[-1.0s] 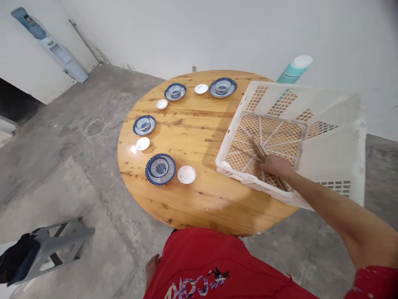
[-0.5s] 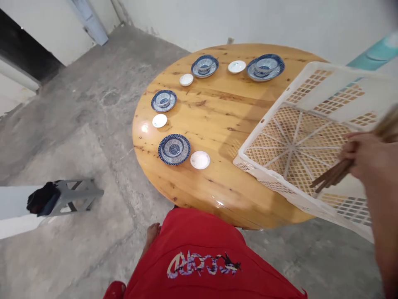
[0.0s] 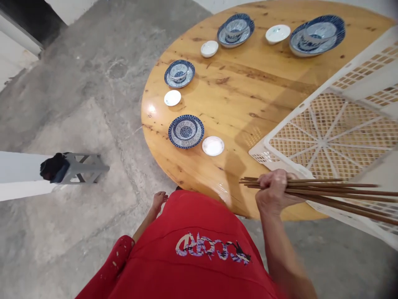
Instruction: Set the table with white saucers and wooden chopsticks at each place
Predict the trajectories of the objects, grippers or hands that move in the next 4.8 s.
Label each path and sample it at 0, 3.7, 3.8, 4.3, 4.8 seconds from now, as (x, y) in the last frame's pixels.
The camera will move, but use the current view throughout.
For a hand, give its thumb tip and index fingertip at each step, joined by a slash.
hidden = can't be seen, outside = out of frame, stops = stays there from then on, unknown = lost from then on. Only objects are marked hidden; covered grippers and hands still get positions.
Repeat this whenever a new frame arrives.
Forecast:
left hand: (167, 191)/(167, 194) (239, 184)/(225, 183) (238, 181)/(223, 182) (235, 181)/(221, 182) (239, 183)/(222, 183)

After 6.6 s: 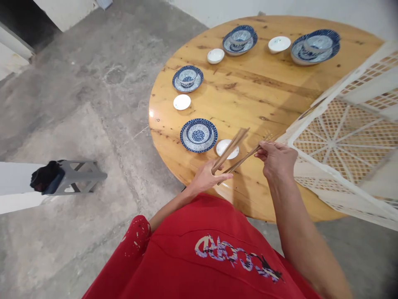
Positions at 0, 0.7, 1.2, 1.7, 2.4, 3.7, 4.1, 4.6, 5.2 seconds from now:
bundle of wooden chopsticks: (228, 154) (230, 164) (224, 162) (207, 158) (212, 156) (211, 158) (211, 158) (210, 158) (208, 162)
pair of wooden chopsticks: (243, 159) (244, 156) (239, 157) (235, 147) (233, 144) (229, 149) stops
left hand: (231, 175)/(224, 169) (226, 180)/(221, 184) (226, 178)/(221, 183) (214, 166)/(215, 170) (219, 167)/(221, 173) (217, 169)/(220, 175) (217, 170)/(220, 175) (217, 170)/(219, 175) (214, 174)/(217, 179)
right hand: (259, 142)/(263, 147) (249, 148)/(253, 151) (241, 146)/(246, 150) (238, 138)/(243, 139) (235, 137)/(238, 137) (236, 154)/(236, 154) stops

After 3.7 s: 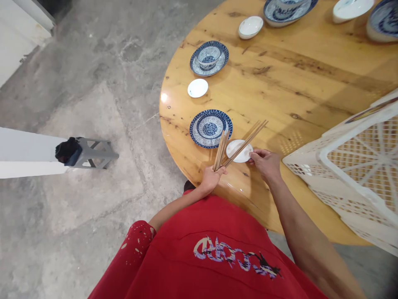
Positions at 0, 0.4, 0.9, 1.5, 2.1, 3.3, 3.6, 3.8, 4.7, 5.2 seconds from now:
bundle of wooden chopsticks: (220, 154) (220, 155) (218, 155) (216, 158) (207, 156) (200, 164) (207, 167) (209, 173) (184, 172) (134, 136)
pair of wooden chopsticks: hidden hidden hidden hidden hidden (301, 185) (295, 208) (294, 213) (232, 188) (157, 145)
left hand: (224, 167)/(226, 174) (224, 168)/(226, 173) (223, 168)/(225, 173) (220, 171)/(222, 177) (210, 167)/(210, 173) (211, 167)/(212, 175) (218, 166)/(223, 174) (220, 171)/(225, 179) (189, 185)/(189, 194) (137, 147)/(137, 155)
right hand: (249, 154)/(249, 154) (249, 154)/(249, 154) (249, 154)/(248, 155) (248, 155)/(249, 154) (266, 161)/(266, 162) (302, 180)/(296, 178) (305, 199)/(300, 197) (289, 199)/(285, 198) (238, 179)/(241, 178) (170, 140)/(180, 142)

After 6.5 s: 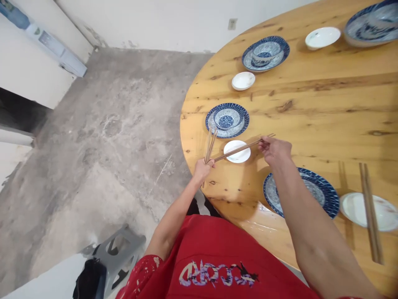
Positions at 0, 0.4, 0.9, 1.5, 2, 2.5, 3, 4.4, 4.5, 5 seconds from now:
bundle of wooden chopsticks: (209, 152) (212, 150) (213, 151) (196, 148) (179, 156) (152, 147) (153, 122) (187, 74) (190, 68) (198, 64)
pair of wooden chopsticks: hidden hidden hidden hidden hidden (162, 141) (184, 110) (201, 67) (203, 60) (208, 60)
left hand: (213, 161)/(214, 167) (215, 162)/(216, 169) (215, 162)/(215, 170) (198, 157)/(200, 164) (183, 157)/(193, 166) (154, 150)/(167, 156) (155, 127)/(164, 133) (183, 80)/(181, 89) (184, 72)/(181, 82) (189, 68)/(184, 74)
right hand: (261, 140)/(264, 138) (259, 138)/(263, 136) (258, 137)/(259, 137) (271, 149)/(268, 149) (180, 143)/(184, 149) (162, 131)/(170, 135) (192, 105)/(191, 105) (210, 63)/(208, 74) (211, 56)/(210, 68) (217, 57)/(217, 68)

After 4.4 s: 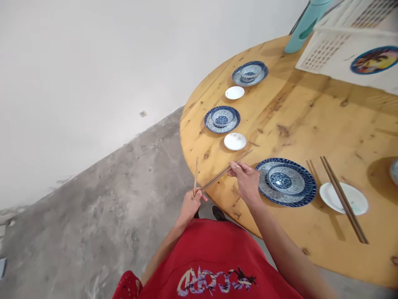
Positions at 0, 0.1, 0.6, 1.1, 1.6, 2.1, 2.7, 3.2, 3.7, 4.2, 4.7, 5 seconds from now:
bundle of wooden chopsticks: (196, 179) (192, 172) (191, 163) (214, 143) (219, 136) (221, 135) stops
pair of wooden chopsticks: (225, 171) (218, 164) (213, 157) (240, 139) (245, 133) (243, 136) stops
left hand: (204, 189)/(205, 197) (195, 182)/(198, 191) (189, 172)/(190, 181) (213, 156)/(216, 161) (220, 149)/(220, 153) (221, 149)/(222, 153) (219, 150)/(219, 155) stops
right hand: (231, 162)/(232, 168) (223, 156)/(224, 161) (218, 151)/(221, 155) (248, 135)/(246, 135) (250, 131)/(250, 131) (250, 134)/(249, 136) (252, 139)/(250, 140) (251, 139)/(250, 139) (251, 137)/(249, 138) (251, 134)/(250, 136) stops

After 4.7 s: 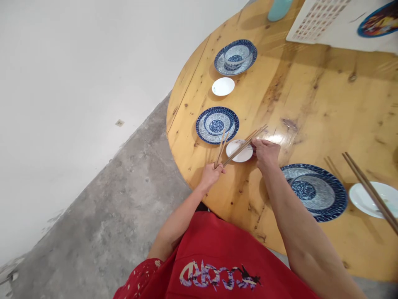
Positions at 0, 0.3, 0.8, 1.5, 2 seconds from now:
bundle of wooden chopsticks: (221, 150) (221, 150) (215, 153) (194, 172) (146, 166)
left hand: (222, 166)/(225, 173) (222, 166)/(224, 173) (216, 163)/(215, 171) (198, 173)/(206, 185) (151, 164)/(156, 178)
right hand: (251, 140)/(252, 143) (251, 139)/(252, 143) (261, 142)/(259, 144) (195, 156)/(195, 158) (143, 151)/(149, 151)

